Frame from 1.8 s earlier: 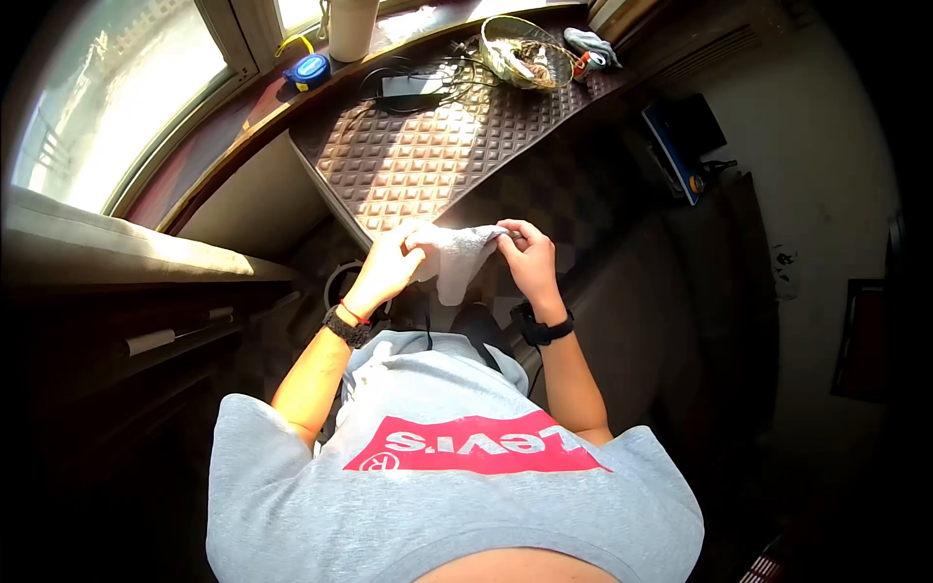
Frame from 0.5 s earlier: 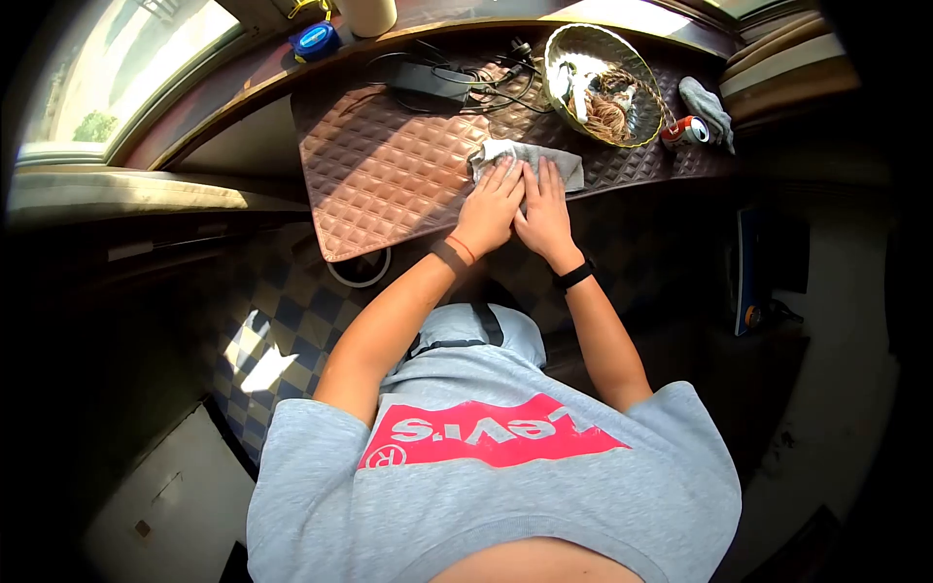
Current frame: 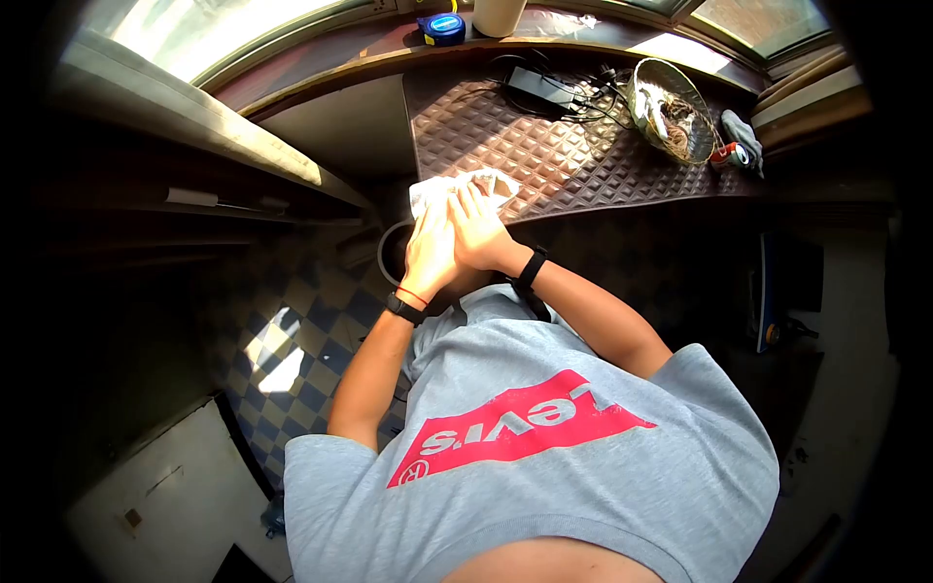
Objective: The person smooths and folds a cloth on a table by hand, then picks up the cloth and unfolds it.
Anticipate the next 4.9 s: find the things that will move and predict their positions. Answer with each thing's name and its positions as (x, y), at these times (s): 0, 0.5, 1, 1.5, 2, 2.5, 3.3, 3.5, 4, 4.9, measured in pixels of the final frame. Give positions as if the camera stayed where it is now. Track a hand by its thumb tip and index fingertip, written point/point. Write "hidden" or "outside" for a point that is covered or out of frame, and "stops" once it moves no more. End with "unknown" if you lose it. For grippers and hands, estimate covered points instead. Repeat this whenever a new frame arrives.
white folded wiping cloth: (464, 192) (460, 147) (444, 90) (438, 86) (446, 107) (449, 111) (451, 109) (455, 136) (506, 154) (612, 147)
left hand: (456, 237)/(453, 210) (455, 186)/(451, 149) (454, 128)/(441, 93) (456, 118)/(438, 86) (451, 142)/(442, 106) (457, 140)/(446, 105) (458, 135)/(448, 102) (458, 165)/(452, 133) (517, 185)/(517, 160) (616, 177)/(610, 155)
right hand: (457, 232)/(451, 199) (455, 175)/(451, 143) (445, 113)/(437, 85) (444, 103)/(435, 79) (449, 129)/(442, 103) (490, 212)/(492, 162) (500, 223)/(502, 177) (499, 224)/(502, 177) (544, 197)/(537, 155) (607, 166)/(610, 146)

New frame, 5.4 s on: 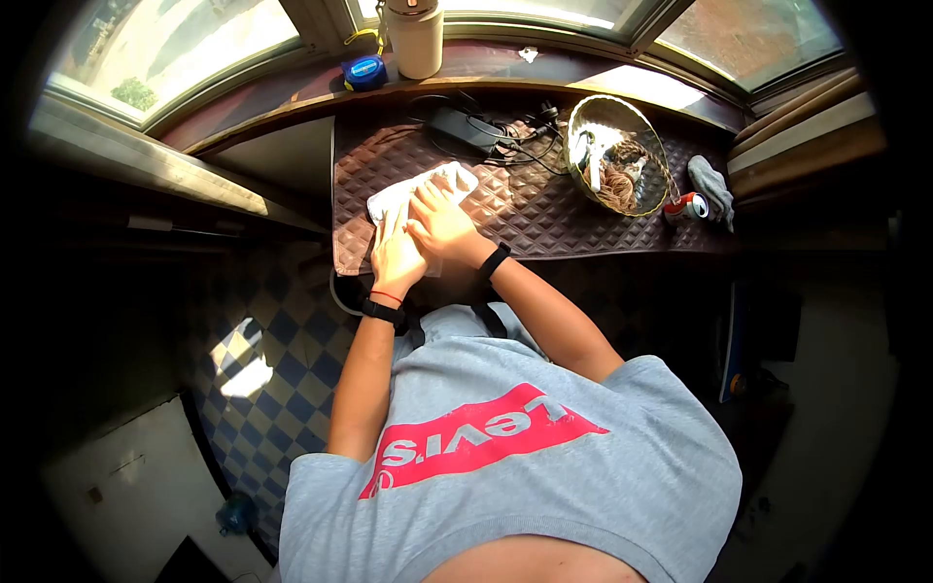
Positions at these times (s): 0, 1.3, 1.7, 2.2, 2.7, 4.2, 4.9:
white folded wiping cloth: (420, 197) (497, 209) (573, 219) (609, 225) (573, 236) (576, 237) (568, 232)
left hand: (425, 235)/(407, 201) (496, 252)/(495, 228) (570, 260)/(572, 234) (596, 267)/(605, 239) (552, 278)/(566, 251) (566, 263)/(573, 248) (553, 254)/(558, 225)
right hand: (409, 226)/(413, 195) (491, 228)/(496, 230) (572, 240)/(570, 232) (608, 252)/(609, 233) (570, 275)/(572, 247) (640, 201)/(619, 199) (565, 271)/(569, 226)

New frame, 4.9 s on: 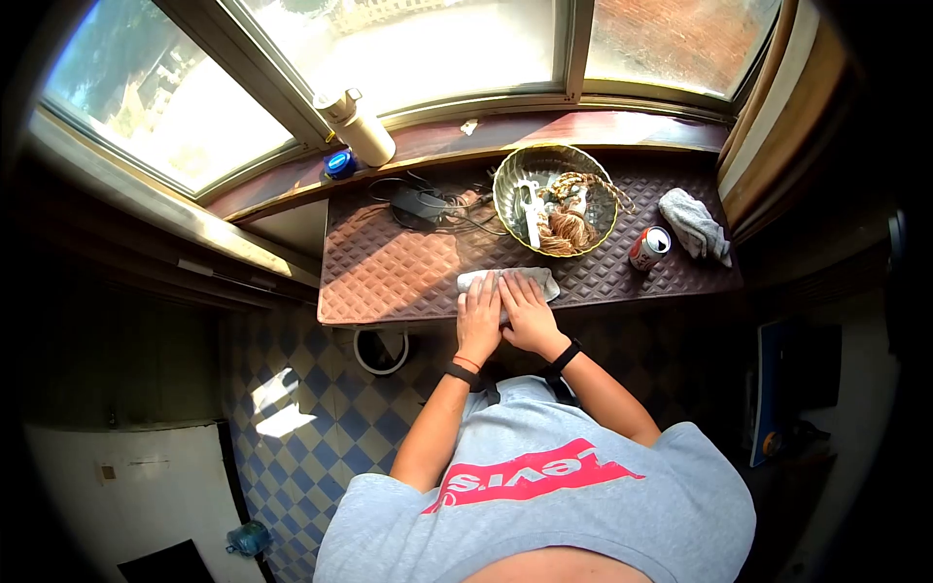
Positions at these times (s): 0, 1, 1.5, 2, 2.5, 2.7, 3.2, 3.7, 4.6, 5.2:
white folded wiping cloth: (507, 287) (529, 282) (583, 274) (599, 273) (597, 274) (592, 273) (587, 273) (601, 289) (595, 272) (595, 278)
left hand: (496, 310)/(496, 282) (519, 312)/(518, 279) (578, 302)/(574, 272) (594, 297)/(590, 269) (590, 294)/(586, 269) (583, 303)/(583, 273) (584, 305)/(579, 271) (592, 317)/(594, 284) (587, 296)/(586, 263) (586, 301)/(588, 264)
right hand: (507, 325)/(503, 281) (536, 307)/(530, 276) (591, 297)/(586, 270) (606, 295)/(602, 268) (602, 295)/(598, 268) (599, 297)/(593, 268) (594, 299)/(586, 269) (612, 313)/(602, 283) (603, 306)/(596, 269) (653, 256)/(674, 220)

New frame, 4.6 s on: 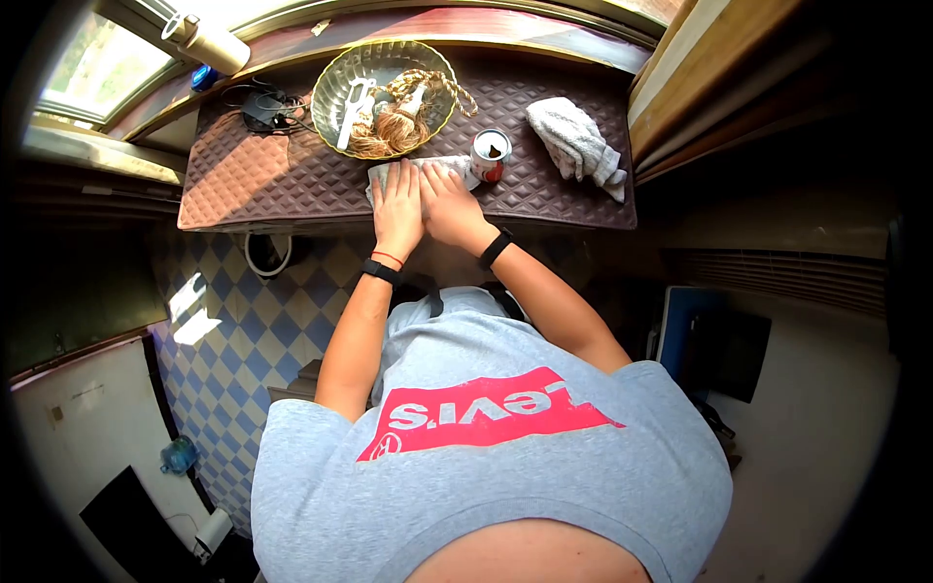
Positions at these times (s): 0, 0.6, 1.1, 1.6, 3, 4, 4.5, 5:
red and silver soda can: (490, 154) (491, 152) (496, 145) (508, 70) (435, 7) stops
crumpled grey-white towel: (574, 143) (574, 143) (574, 143) (574, 143) (574, 143) (574, 143) (574, 143) (559, 127)
right hand: (429, 217)/(421, 174) (481, 164)/(515, 124) (482, 155)/(511, 125) (486, 77)/(522, 51) (413, 10)/outside (419, 20)/outside (514, 90)/(538, 53) (550, 144)/(569, 107)

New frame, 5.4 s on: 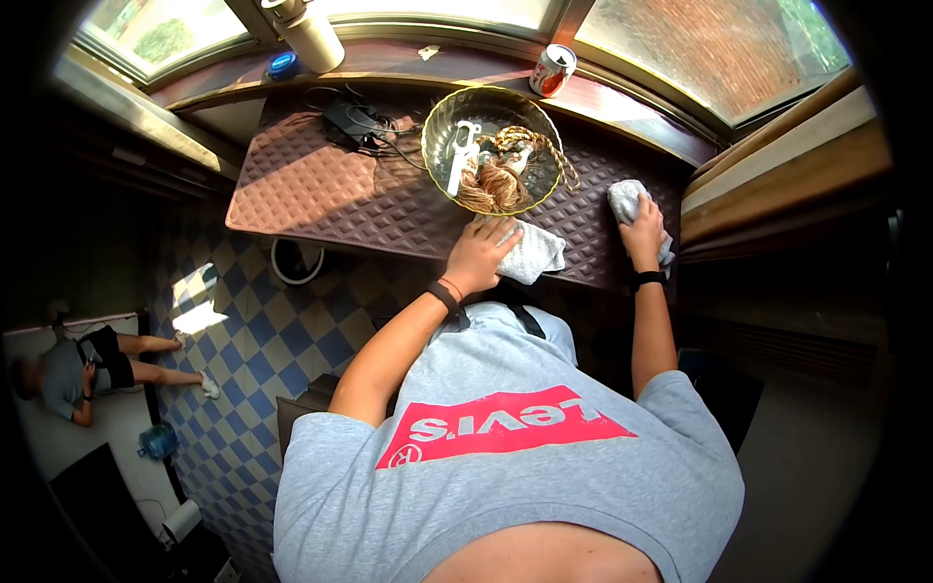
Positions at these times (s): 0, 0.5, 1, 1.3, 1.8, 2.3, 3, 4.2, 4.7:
white folded wiping cloth: (522, 248) (523, 247) (522, 248) (523, 250) (521, 250) (522, 248) (520, 249) (576, 258) (652, 280)
crumpled grey-white towel: (633, 211) (633, 210) (632, 207) (639, 201) (659, 134) (623, 102) (628, 112) stops
left hand: (495, 270)/(520, 233) (496, 269)/(521, 233) (497, 270)/(523, 234) (496, 268)/(522, 234) (495, 268)/(521, 232) (494, 268)/(521, 231) (496, 267)/(522, 232) (562, 285)/(573, 254) (642, 300)/(657, 275)
right hand: (625, 225)/(642, 195) (626, 223)/(640, 194) (636, 216)/(643, 192) (647, 203)/(653, 181) (670, 134)/(675, 109) (622, 115)/(614, 88) (557, 249)/(559, 247) (574, 286)/(578, 252) (645, 304)/(657, 276)

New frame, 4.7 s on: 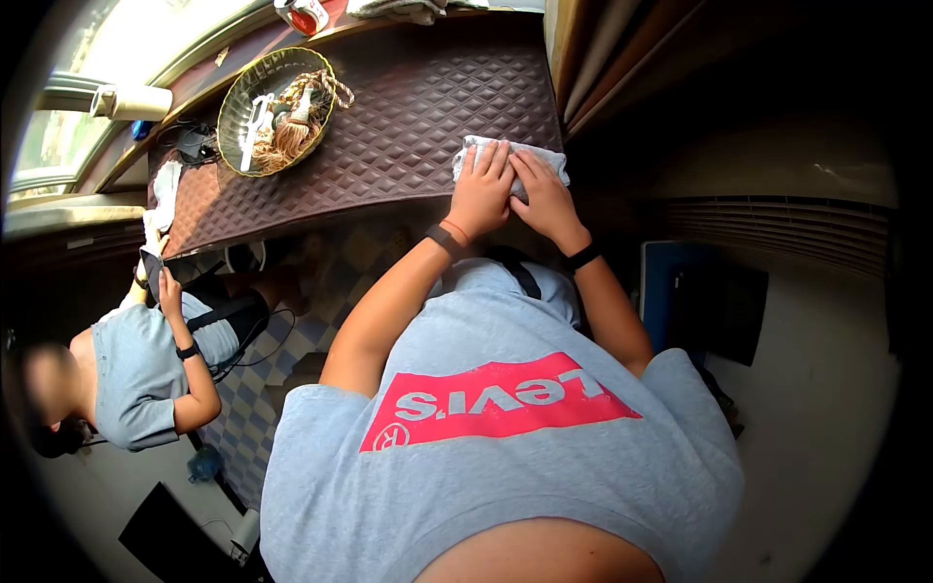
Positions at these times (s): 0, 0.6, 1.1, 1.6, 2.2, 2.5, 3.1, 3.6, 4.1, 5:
white folded wiping cloth: (510, 165) (529, 165) (481, 175) stops
left hand: (506, 194)/(514, 157) (520, 195)/(529, 158) (474, 211)/(473, 168) stops
right hand: (512, 197)/(514, 158) (529, 199)/(527, 156) (488, 211)/(476, 169) (493, 224)/(488, 173) unknown

